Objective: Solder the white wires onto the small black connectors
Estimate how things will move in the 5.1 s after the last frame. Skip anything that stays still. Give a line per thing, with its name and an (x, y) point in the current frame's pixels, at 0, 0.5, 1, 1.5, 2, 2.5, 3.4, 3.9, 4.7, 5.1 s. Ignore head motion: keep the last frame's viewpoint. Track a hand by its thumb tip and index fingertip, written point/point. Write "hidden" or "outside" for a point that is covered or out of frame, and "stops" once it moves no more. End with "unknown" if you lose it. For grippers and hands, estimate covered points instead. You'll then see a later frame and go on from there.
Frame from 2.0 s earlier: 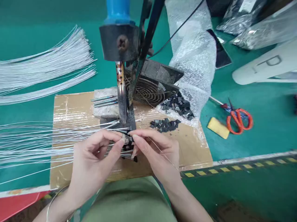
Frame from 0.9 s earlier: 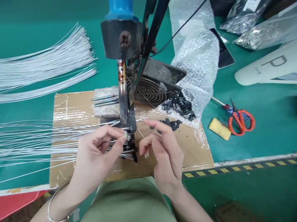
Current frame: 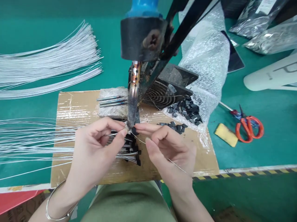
thin solder wire: (162, 155) (164, 153) (164, 154) (163, 154) (163, 154) (163, 155) (163, 156) (162, 160) (158, 164) (159, 164)
right hand: (143, 140)/(150, 151) (143, 138)/(150, 149) (143, 137)/(149, 149) (142, 137)/(149, 149) (141, 138)/(147, 149) (140, 138)/(146, 149) (141, 138)/(147, 150) (140, 141)/(145, 152) stops

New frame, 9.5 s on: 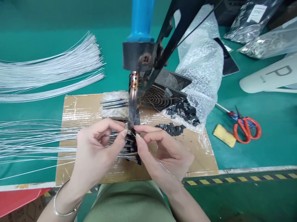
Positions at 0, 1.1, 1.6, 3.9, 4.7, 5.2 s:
yellow sponge: (224, 136) (224, 136) (224, 136) (224, 136) (217, 135) (226, 140)
orange-handled scissors: (245, 126) (245, 126) (245, 126) (276, 130) (276, 137) (276, 137)
left hand: (126, 132)/(126, 135) (126, 133)/(126, 136) (125, 133)/(124, 135) (103, 152)/(100, 147) (109, 157)/(112, 147) (113, 156)/(115, 150)
right hand: (138, 140)/(139, 146) (137, 140)/(139, 145) (137, 139)/(139, 145) (273, 137)/(271, 136) (223, 137)/(231, 136) (233, 142)/(239, 136)

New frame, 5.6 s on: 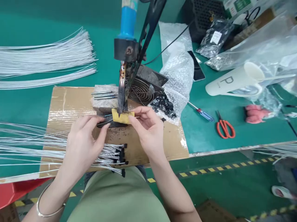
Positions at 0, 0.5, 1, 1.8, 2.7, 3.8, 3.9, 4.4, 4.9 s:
yellow sponge: (123, 117) (117, 121) (120, 120) (118, 121) (120, 126) (195, 130) stops
orange-handled scissors: (224, 127) (224, 127) (224, 127) (224, 127) (224, 127) (229, 129) (226, 129) (118, 157) (68, 143)
screwdriver: (200, 112) (200, 112) (200, 112) (200, 112) (200, 112) (243, 132) (245, 138) (142, 154) (131, 119)
left hand: (107, 124)/(106, 120) (98, 130)/(98, 129) (95, 157)/(94, 164) (106, 130)/(106, 121) (112, 126)/(116, 122) unknown
right hand: (129, 117)/(133, 114) (124, 120)/(128, 116) (127, 120)/(131, 116) (125, 121)/(129, 118) (127, 126)/(128, 123) (225, 136)/(234, 140) (221, 138)/(227, 140) (138, 158)/(136, 153) (131, 121)/(130, 121)

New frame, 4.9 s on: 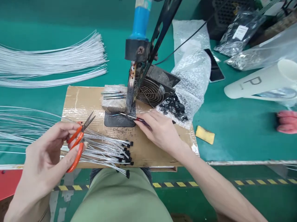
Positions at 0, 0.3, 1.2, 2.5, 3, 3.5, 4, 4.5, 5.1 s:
orange-handled scissors: (79, 138) (92, 131) (107, 122) hidden (106, 121) (78, 126) (34, 123) stops
screwdriver: (138, 120) (155, 125) (159, 117) (163, 118) (151, 131) (170, 131) (191, 135) (185, 137) (182, 137)
left hand: (80, 143)/(81, 130) (93, 137)/(96, 127) (108, 126)/(111, 121) unknown
right hand: (138, 122)/(137, 122) (152, 128)/(151, 126) (158, 116)/(158, 123) (154, 118)/(166, 123) (145, 128)/(156, 133) (166, 130)/(170, 134) (192, 136)/(188, 142) (184, 138)/(184, 144) (184, 139)/(184, 147)

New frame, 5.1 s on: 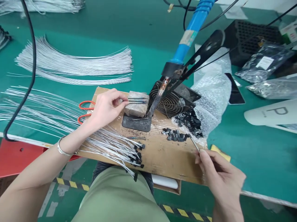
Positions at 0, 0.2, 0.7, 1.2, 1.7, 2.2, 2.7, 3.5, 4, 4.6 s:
screwdriver: (198, 149) (198, 149) (185, 159) (152, 159) (177, 146) (172, 142) (165, 135) (159, 128) (181, 133) (176, 129)
shiny soldering tip: (135, 102) (135, 102) (125, 104) (132, 158) (164, 145) (160, 142) (153, 132) (146, 122) (147, 121) (148, 118)
left hand: (127, 102)/(127, 103) (126, 102)/(126, 104) (120, 108)/(119, 105) (132, 153)/(132, 156) (152, 161)/(152, 161) (153, 159)/(155, 158) (148, 147)/(146, 146) (144, 136)/(142, 136) (147, 127)/(145, 128) (149, 123)/(148, 124)
right hand: (198, 152)/(197, 160) (199, 153)/(198, 160) (178, 159)/(179, 163) (136, 169)/(139, 169) (166, 149)/(161, 153) (162, 144)/(160, 152) (150, 135)/(149, 138) (144, 126)/(144, 130) (174, 131)/(174, 134) (171, 127)/(172, 129)

